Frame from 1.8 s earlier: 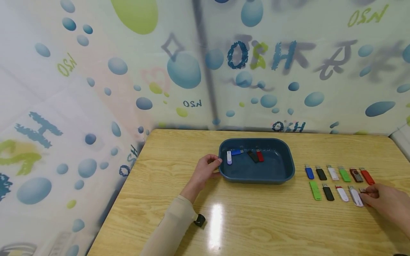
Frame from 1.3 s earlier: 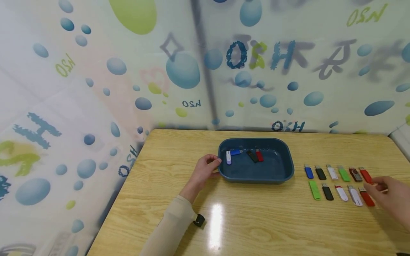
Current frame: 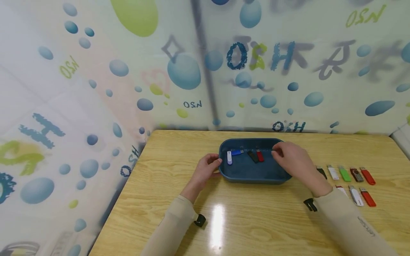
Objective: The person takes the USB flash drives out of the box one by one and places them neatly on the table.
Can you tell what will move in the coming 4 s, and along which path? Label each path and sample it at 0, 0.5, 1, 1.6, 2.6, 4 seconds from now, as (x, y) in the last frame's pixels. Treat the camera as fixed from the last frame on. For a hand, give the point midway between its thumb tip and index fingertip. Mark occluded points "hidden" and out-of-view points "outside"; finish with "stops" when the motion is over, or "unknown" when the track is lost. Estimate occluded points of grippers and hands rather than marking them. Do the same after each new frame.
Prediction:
dark red USB flash drive: (260, 156) (260, 156) hidden hidden (291, 149) (357, 165)
right hand: (270, 153) (261, 155) (257, 156) (258, 157) (281, 153) (356, 169)

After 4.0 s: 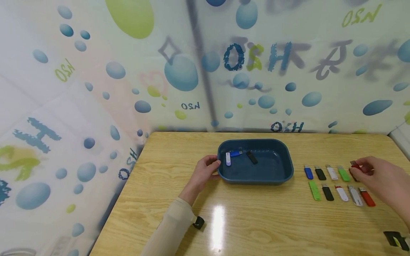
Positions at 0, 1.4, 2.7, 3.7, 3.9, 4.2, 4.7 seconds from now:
dark red USB flash drive: (356, 165) hidden (380, 199) stops

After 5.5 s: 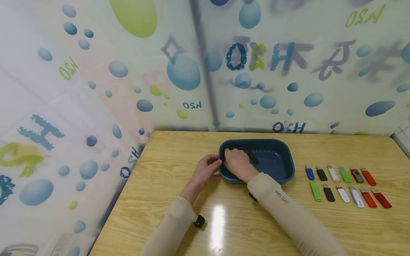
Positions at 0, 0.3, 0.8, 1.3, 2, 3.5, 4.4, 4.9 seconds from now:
white USB flash drive: hidden hidden (231, 159) (248, 151) (283, 143) (303, 154) stops
right hand: (223, 159) (223, 161) (227, 160) (243, 152) (278, 143) (299, 150) (301, 148) (277, 139)

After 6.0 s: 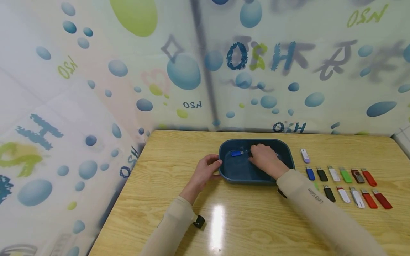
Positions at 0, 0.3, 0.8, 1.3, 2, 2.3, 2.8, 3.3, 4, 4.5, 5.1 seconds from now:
black USB flash drive: hidden hidden hidden (256, 150) (270, 147) (278, 144) (293, 142) (308, 141) (321, 145) (319, 148) (315, 150)
right hand: (248, 158) (248, 158) (250, 157) (252, 151) (265, 148) (274, 146) (290, 143) (305, 143) (319, 146) (318, 149) (314, 152)

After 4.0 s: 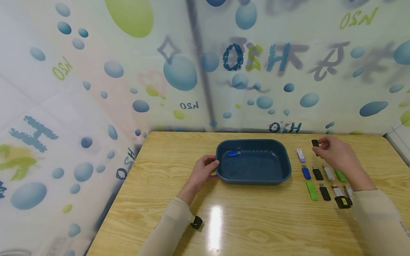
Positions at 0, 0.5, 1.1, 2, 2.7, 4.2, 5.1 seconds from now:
black USB flash drive: (316, 144) (314, 147) (310, 150) (309, 152) hidden (310, 156) (310, 156)
right hand: (314, 145) (314, 149) (309, 152) (307, 159) (296, 146) (229, 157) (236, 157)

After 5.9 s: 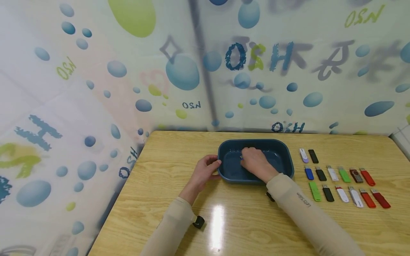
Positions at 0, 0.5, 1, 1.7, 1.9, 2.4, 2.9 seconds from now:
blue USB flash drive: hidden (251, 152) (262, 147) (286, 141) (295, 141) (317, 142) (326, 147)
right hand: (241, 160) (247, 155) (257, 149) (282, 143) (290, 143) (313, 144) (324, 150)

